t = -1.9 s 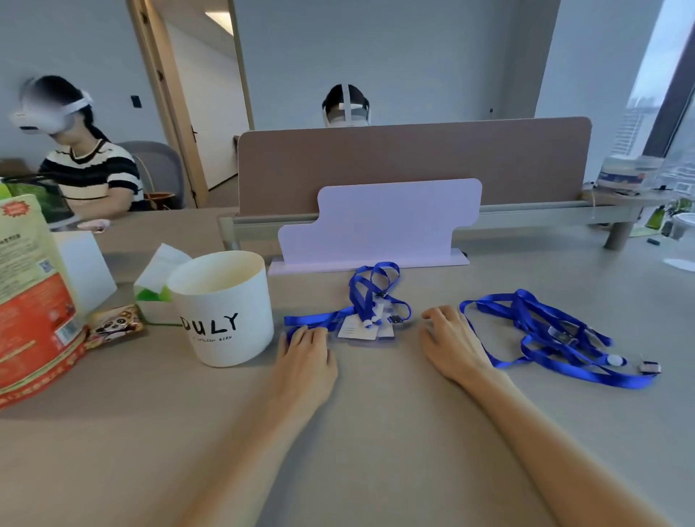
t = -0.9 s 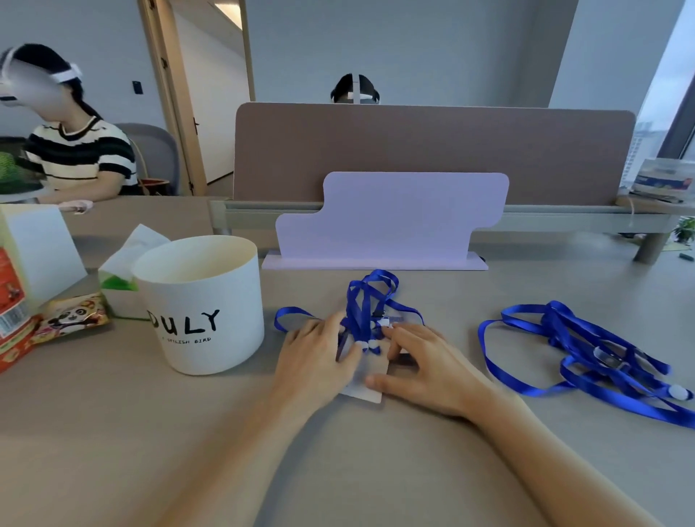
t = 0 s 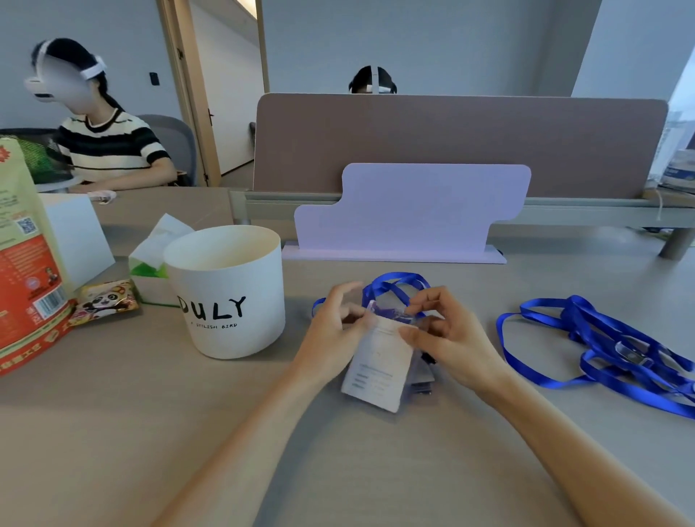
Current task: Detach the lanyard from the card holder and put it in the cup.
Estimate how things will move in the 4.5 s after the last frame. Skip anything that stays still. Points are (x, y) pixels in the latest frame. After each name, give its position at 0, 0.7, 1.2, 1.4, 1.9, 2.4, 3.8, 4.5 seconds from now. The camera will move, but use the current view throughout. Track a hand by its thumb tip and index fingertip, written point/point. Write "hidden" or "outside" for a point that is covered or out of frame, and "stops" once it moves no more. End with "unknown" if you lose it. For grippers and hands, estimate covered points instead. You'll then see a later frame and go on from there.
clear card holder with white card: (380, 364) (345, 357) (363, 377) (364, 380) (366, 389) (380, 368) (367, 368) (378, 382)
blue lanyard: (393, 291) (384, 287) (414, 306) (413, 304) (412, 311) (414, 312) (417, 311) (422, 310)
left hand: (374, 311)/(367, 283) (346, 304)/(355, 306) (362, 316)/(377, 320) (361, 319)/(375, 321) (377, 333)/(383, 338) (398, 342)/(393, 336) (367, 332)/(384, 321) (411, 359)/(394, 348)
right hand: (404, 327)/(409, 308) (398, 305)/(394, 278) (409, 358)/(406, 359) (412, 349)/(405, 364) (408, 345)/(411, 363) (414, 333)/(408, 351) (402, 356)/(399, 367) (410, 341)/(403, 357)

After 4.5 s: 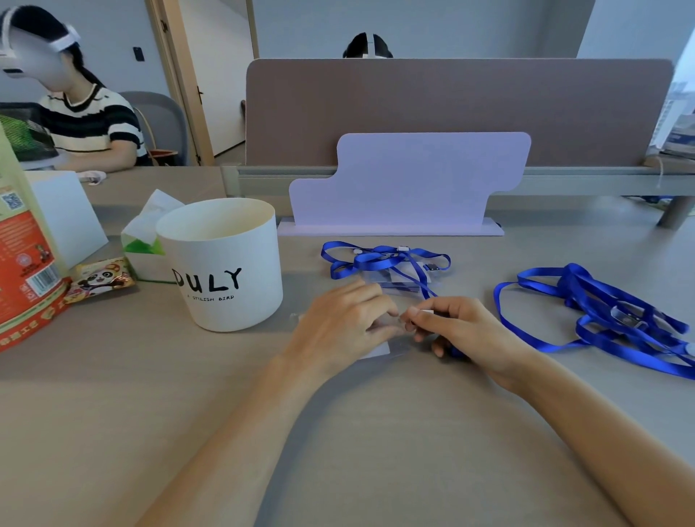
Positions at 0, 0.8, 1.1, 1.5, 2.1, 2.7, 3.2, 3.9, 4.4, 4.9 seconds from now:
clear card holder with white card: (376, 348) (325, 336) (307, 332) (376, 314) (365, 318) (358, 337) (352, 346) (345, 347) stops
blue lanyard: (419, 280) (417, 279) (418, 281) (423, 279) (425, 280) (416, 278) (417, 277) (406, 284) (371, 279) (340, 299)
left hand: (408, 326)/(391, 317) (401, 319)/(391, 322) (400, 319)/(389, 323) (357, 304)/(358, 309) (397, 312)/(384, 294) (387, 315)/(378, 293) (377, 319)/(373, 312) (373, 295)/(374, 301) (317, 251)/(328, 244) (325, 242)/(363, 245)
right hand: (407, 309)/(400, 326) (407, 312)/(399, 322) (406, 312)/(399, 321) (423, 302)/(414, 315) (404, 309)/(398, 317) (409, 317)/(409, 322) (427, 282)/(425, 295) (468, 247)/(470, 252) (444, 279)/(456, 288) (369, 323)/(380, 308)

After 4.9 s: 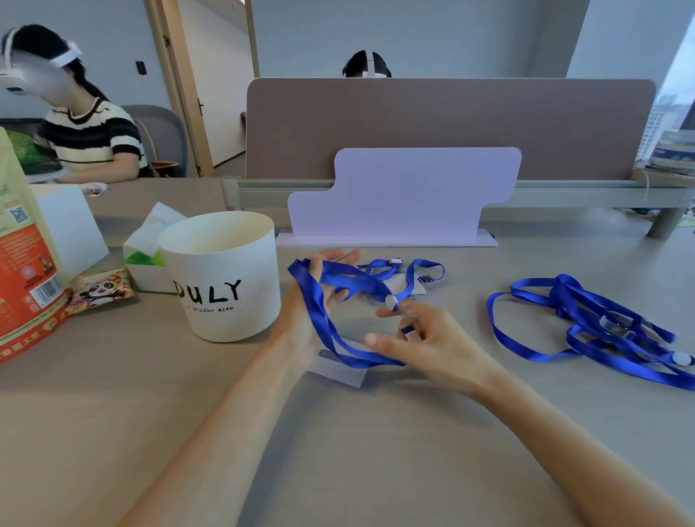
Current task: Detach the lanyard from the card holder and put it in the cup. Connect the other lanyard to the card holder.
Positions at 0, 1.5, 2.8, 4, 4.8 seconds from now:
blue lanyard: hidden hidden (620, 326) (593, 290) (472, 278)
left hand: (322, 255)/(359, 257) (151, 217)/(194, 234) (459, 332)/(468, 316) (574, 246)/(576, 258) (412, 201)/(418, 217)
right hand: (365, 334)/(376, 318) (236, 227)/(231, 212) (579, 303)/(557, 293) (680, 343)/(660, 335) (621, 286)/(596, 262)

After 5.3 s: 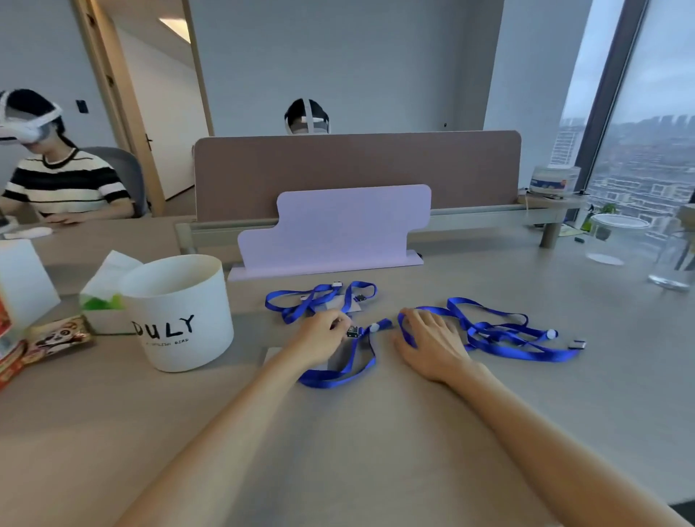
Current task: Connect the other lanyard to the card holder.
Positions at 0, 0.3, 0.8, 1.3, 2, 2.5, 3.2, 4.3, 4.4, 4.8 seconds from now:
clear card holder with white card: (274, 356) (274, 356) (274, 356) (274, 356) (274, 356) (274, 356) (302, 368) (272, 357) (282, 362) (275, 361)
blue lanyard: (345, 361) (374, 363) (437, 349) (367, 373) (365, 340) (370, 335) (359, 340) (411, 354) (411, 355) (398, 359)
left hand: (345, 318)/(352, 326) (385, 319)/(392, 327) (431, 298)/(434, 293) (320, 308)/(320, 310) (271, 331)/(283, 323) (284, 341)/(302, 340) (285, 346)/(288, 355) (280, 335)/(275, 329) (284, 335)/(266, 348) (281, 332)/(260, 345)
right hand: (402, 335)/(404, 319) (463, 322)/(452, 309) (467, 302)/(450, 288) (344, 352)/(351, 336) (313, 323)/(305, 319) (330, 336)/(315, 302) (308, 341)/(294, 332) (336, 316)/(328, 324) (326, 329)/(321, 336) (316, 336)/(311, 348)

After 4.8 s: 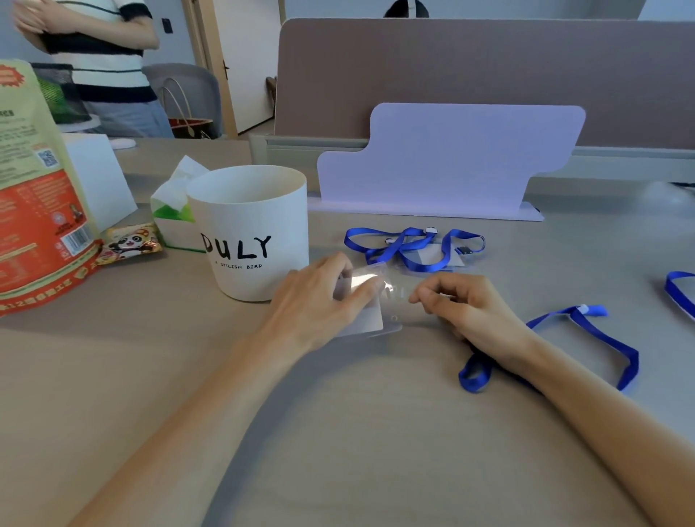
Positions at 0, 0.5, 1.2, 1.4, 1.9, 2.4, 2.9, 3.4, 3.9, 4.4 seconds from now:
clear card holder with white card: (364, 311) (367, 316) (374, 324) (355, 350) (369, 375) (368, 381) (363, 383) (359, 389) (364, 393) (363, 395)
blue lanyard: (559, 342) (558, 348) (556, 351) (548, 349) (541, 352) (532, 353) (526, 354) (527, 356) (522, 359) (527, 365)
left hand: (377, 275)/(346, 287) (382, 280)/(361, 271) (387, 288)/(376, 283) (388, 296)/(388, 295) (402, 309)/(397, 308) (409, 304)/(411, 317) (405, 314)/(407, 322) (405, 314)/(403, 323) (402, 319)/(398, 325) (394, 322)/(395, 330)
right hand: (419, 289)/(411, 303) (416, 298)/(414, 313) (413, 302)/(411, 318) (408, 296)/(408, 290) (403, 294)/(415, 292) (406, 280)/(414, 289) (402, 283)/(416, 291) (401, 299)/(423, 297) (404, 316)/(410, 298) (405, 320)/(402, 312)

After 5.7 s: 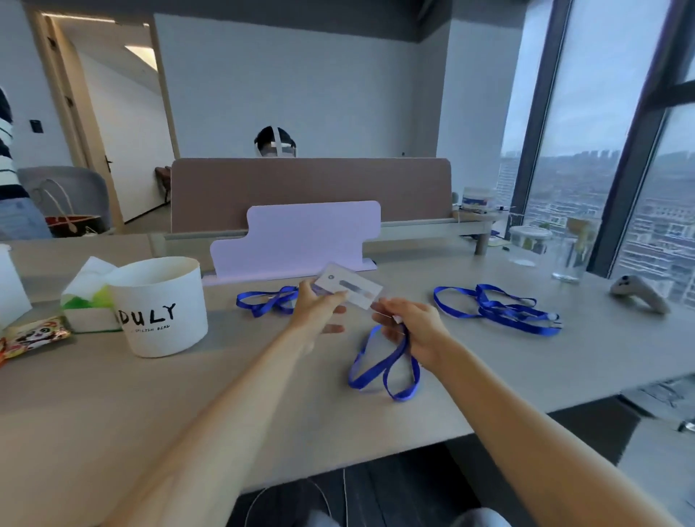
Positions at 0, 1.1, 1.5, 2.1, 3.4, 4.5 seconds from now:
clear card holder with white card: (349, 286) (398, 235) (403, 238) (418, 253) stops
blue lanyard: (386, 364) (416, 323) (409, 318) (418, 314) (420, 296) (456, 295)
left hand: (346, 289)/(326, 282) (377, 283)/(381, 279) (376, 280)/(382, 282) (381, 284)/(384, 285) (399, 293)/(387, 301) (402, 299)/(398, 290)
right hand: (382, 303)/(376, 304) (394, 283)/(394, 290) (395, 279)/(403, 287) (409, 285)/(410, 283) (414, 269)/(407, 259) (454, 286)/(445, 281)

